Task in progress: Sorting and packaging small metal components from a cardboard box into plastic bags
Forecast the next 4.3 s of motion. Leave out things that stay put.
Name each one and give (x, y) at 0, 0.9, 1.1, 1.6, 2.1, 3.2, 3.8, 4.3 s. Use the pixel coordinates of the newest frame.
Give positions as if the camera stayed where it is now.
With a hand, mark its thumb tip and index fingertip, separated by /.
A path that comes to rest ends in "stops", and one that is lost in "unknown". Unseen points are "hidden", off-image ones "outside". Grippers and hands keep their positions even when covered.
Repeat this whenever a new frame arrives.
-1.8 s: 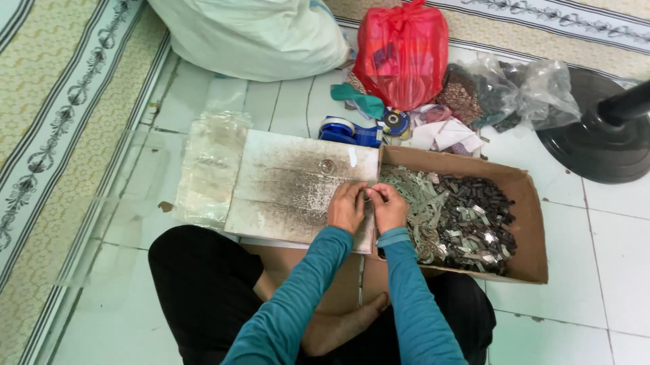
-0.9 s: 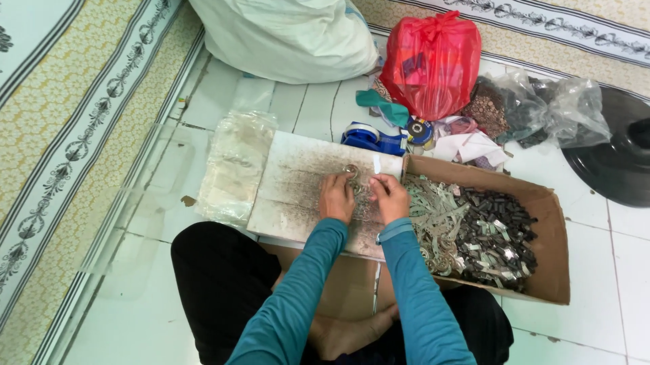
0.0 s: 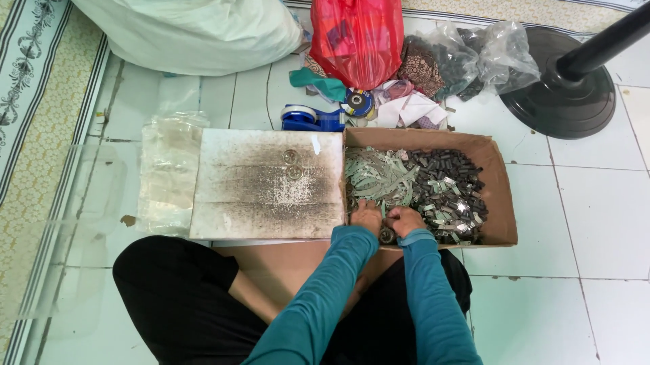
round metal buckle: hidden (364, 191) (317, 186) (295, 177) (289, 174) (286, 182) stops
left hand: (379, 221)/(373, 218) (360, 195)/(362, 183) (317, 190)/(314, 178) (293, 186)/(285, 173) (288, 181)/(280, 169) (386, 202)/(394, 193) (378, 223)/(377, 207) (322, 190)/(324, 184)
right hand: (385, 219)/(386, 217) (365, 188)/(369, 185) (321, 184)/(324, 181) (300, 177)/(305, 168) (295, 173)/(298, 164) (400, 190)/(400, 182) (386, 210)/(386, 207) (327, 187)/(331, 179)

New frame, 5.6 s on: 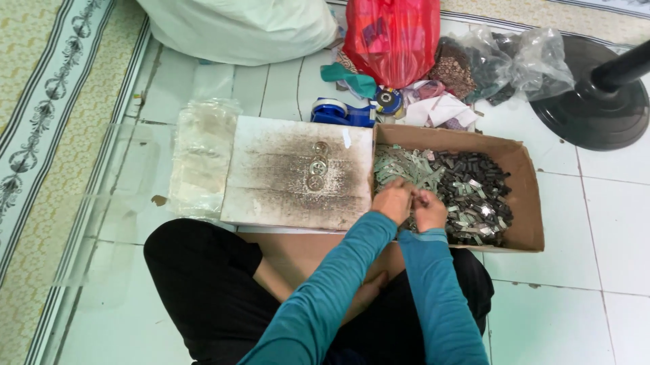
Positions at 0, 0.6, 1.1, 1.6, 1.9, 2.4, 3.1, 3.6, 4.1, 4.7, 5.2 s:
round metal buckle: hidden hidden hidden (393, 198) (340, 180) (317, 184) stops
round metal buckle: hidden hidden hidden hidden hidden hidden hidden hidden (399, 209) (329, 158) (328, 158)
left hand: (411, 198)/(412, 194) (389, 215)/(391, 209) (392, 222)/(392, 214) (390, 197)/(400, 193) (336, 176)/(342, 172) (307, 186)/(313, 178) (378, 213)/(381, 209) (377, 216)/(374, 222) (385, 210)/(389, 202) (329, 162)/(328, 159) (333, 162)/(327, 155)
right hand: (415, 195)/(419, 192) (409, 221)/(399, 205) (405, 217)/(400, 206) (396, 200)/(397, 195) (340, 180)/(342, 173) (317, 178)/(321, 171) (393, 212)/(394, 209) (390, 218)/(387, 206) (391, 211)/(390, 206) (335, 161)/(337, 156) (346, 154)/(346, 148)

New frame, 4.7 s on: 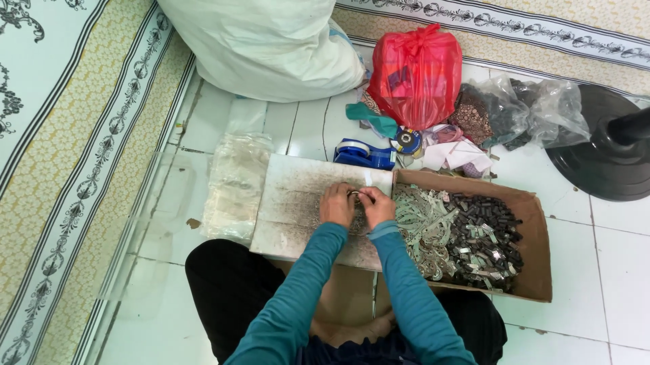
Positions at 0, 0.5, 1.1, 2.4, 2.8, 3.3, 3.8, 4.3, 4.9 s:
left hand: (353, 194)/(352, 192) (356, 193)/(350, 187) (384, 238)/(380, 238) (355, 218)/(355, 200) (356, 219)/(355, 199) (396, 244)/(395, 243) (391, 244)/(391, 241) (398, 239)/(402, 239) (407, 236)/(413, 230)
right hand: (358, 193)/(359, 188) (368, 187)/(368, 181) (398, 231)/(400, 225) (357, 208)/(365, 191) (362, 205)/(367, 191) (405, 235)/(403, 228) (401, 244)/(402, 239) (406, 239)/(408, 234) (418, 236)/(421, 235)

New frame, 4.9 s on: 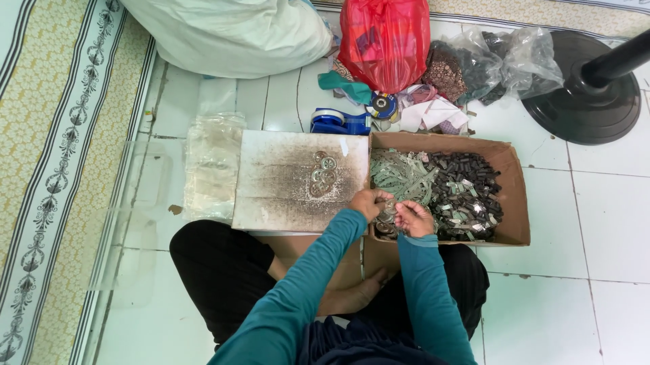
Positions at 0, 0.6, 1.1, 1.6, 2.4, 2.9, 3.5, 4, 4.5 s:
round metal buckle: (389, 207) (397, 209) (331, 194) stops
round metal buckle: hidden hidden hidden hidden hidden hidden (359, 183) (341, 185) (342, 184)
left hand: (387, 205)/(392, 198) (389, 206)/(392, 198) (331, 197)/(328, 194) (358, 187)/(362, 179) (379, 198)/(375, 202) (381, 194)/(385, 189) (351, 186)/(358, 181) (333, 187)/(337, 179) (397, 215)/(394, 211)
right hand: (397, 204)/(401, 203) (400, 205)/(406, 200) (334, 195)/(335, 187) (373, 180)/(375, 174) (385, 198)/(387, 192) (389, 198)/(392, 190) (360, 184)/(363, 180) (343, 179)/(348, 174) (394, 211)/(395, 206)

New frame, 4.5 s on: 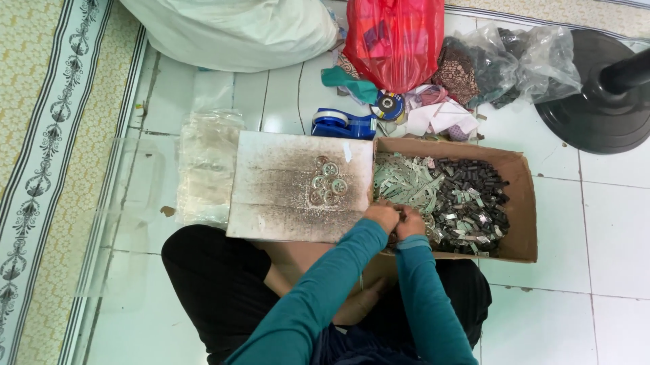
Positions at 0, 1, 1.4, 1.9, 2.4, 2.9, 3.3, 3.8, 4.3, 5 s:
round metal buckle: hidden hidden hidden hidden (397, 204) (346, 170) (343, 170) (338, 172) (338, 172) hidden
left hand: (396, 217)/(394, 212) (386, 217)/(385, 214) (388, 213)/(386, 211) (391, 217)/(389, 218) (400, 205)/(398, 204) (327, 173)/(329, 150) (331, 174)/(331, 156) (398, 208)/(402, 200) (384, 211)/(384, 207) (358, 185)/(361, 180)
right hand: (394, 213)/(395, 207) (392, 219)/(393, 214) (392, 219)/(394, 215) (396, 217)/(397, 214) (401, 206)/(402, 199) (351, 169)/(351, 164) (352, 167)/(352, 160) (411, 196)/(412, 192) (396, 205)/(398, 195) (363, 184)/(365, 177)

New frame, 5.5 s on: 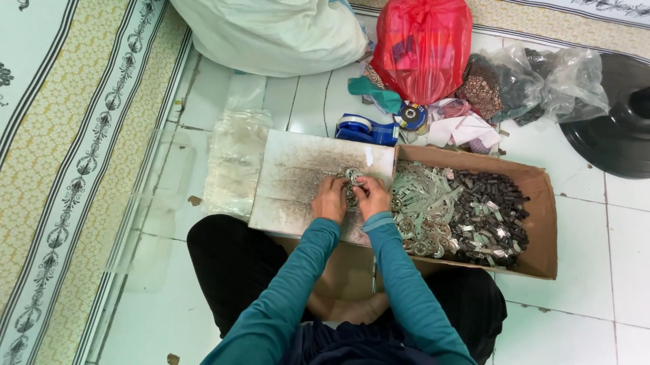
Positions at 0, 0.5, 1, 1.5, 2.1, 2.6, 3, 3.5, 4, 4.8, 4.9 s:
round metal buckle: hidden hidden hidden (399, 201) (336, 195) (351, 204) stops
small clear plastic bag: hidden hidden hidden hidden hidden (235, 164) (235, 164) (233, 165) (227, 195) (288, 220) (295, 223)
left hand: (345, 188)/(346, 181) (407, 208)/(413, 204) (407, 222)/(408, 221) (397, 205)/(405, 196) (326, 198)/(332, 192) (228, 199)/(236, 192) (221, 186)/(210, 178) (228, 181)/(227, 185) (184, 170)/(188, 175) (284, 221)/(280, 208) (295, 226)/(293, 220)
right hand: (355, 186)/(359, 179) (413, 204)/(415, 200) (420, 211)/(420, 205) (404, 200)/(409, 191) (341, 185)/(340, 179) (243, 206)/(241, 199) (237, 211)/(240, 208) (235, 211)/(241, 209) (247, 220)/(251, 198) (287, 225)/(294, 225) (287, 232)/(295, 232)

